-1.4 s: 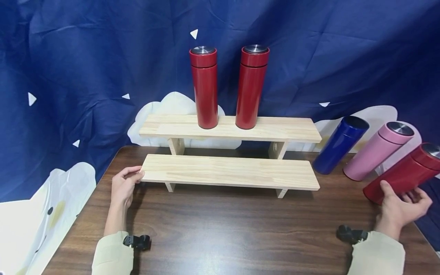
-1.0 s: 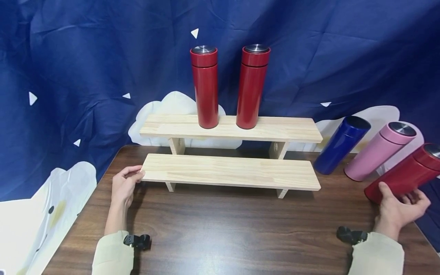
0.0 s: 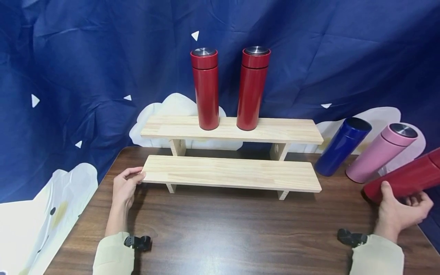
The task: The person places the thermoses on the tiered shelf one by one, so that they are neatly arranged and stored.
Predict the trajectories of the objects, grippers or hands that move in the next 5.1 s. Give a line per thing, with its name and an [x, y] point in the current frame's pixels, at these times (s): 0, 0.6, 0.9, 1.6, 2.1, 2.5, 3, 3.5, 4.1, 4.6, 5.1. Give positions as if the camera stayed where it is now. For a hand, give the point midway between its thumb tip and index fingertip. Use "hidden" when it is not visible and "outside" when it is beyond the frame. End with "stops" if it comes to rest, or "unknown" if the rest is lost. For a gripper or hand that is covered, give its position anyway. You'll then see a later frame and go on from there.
red thermos: [408, 176] [406, 169] [404, 168] [399, 156] [389, 143] [381, 131] [368, 119] [354, 110] [338, 100] [320, 95] [307, 93]
right hand: [405, 185] [402, 178] [400, 175] [392, 165] [380, 156] [370, 146] [355, 137] [343, 127] [331, 117] [316, 112] [305, 108]

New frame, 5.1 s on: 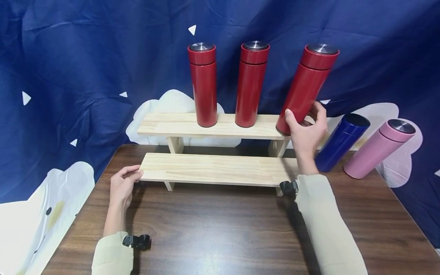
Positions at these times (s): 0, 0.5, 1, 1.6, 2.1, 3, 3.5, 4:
right hand: [304, 105] [300, 103] [299, 101] [298, 101] [299, 104] [313, 116] [325, 124] [334, 135]

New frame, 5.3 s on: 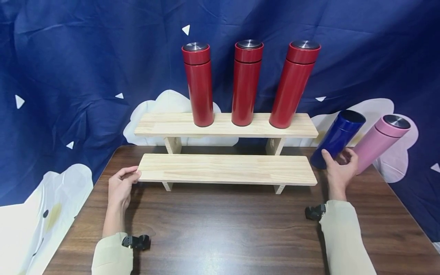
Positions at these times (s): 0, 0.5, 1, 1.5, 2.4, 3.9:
blue thermos: [338, 138] [336, 138] [337, 138] [341, 141] [354, 139] [333, 134]
right hand: [338, 149] [334, 149] [334, 149] [338, 151] [347, 151] [324, 147]

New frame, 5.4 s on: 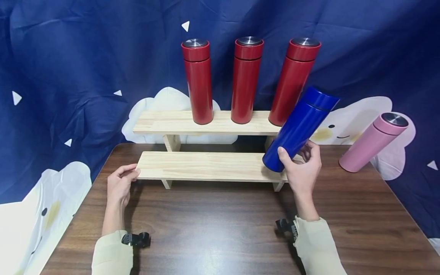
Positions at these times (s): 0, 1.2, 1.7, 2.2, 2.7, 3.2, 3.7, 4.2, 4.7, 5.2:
blue thermos: [300, 129] [266, 127] [253, 126] [242, 128] [232, 129] [225, 131] [223, 132] stops
right hand: [296, 143] [264, 142] [252, 141] [243, 142] [235, 142] [230, 143] [230, 145] [228, 145] [247, 145] [293, 145]

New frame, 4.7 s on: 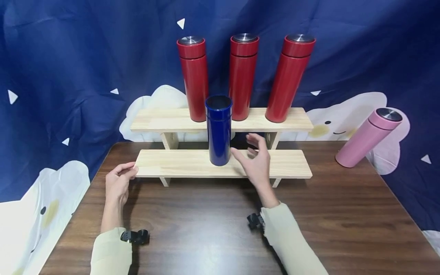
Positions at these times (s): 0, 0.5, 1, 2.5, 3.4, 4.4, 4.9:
pink thermos: [368, 137] [368, 137] [368, 137] [368, 137] [368, 137] [376, 136] [377, 134]
right hand: [244, 142] [290, 141] [334, 144] [362, 151] stops

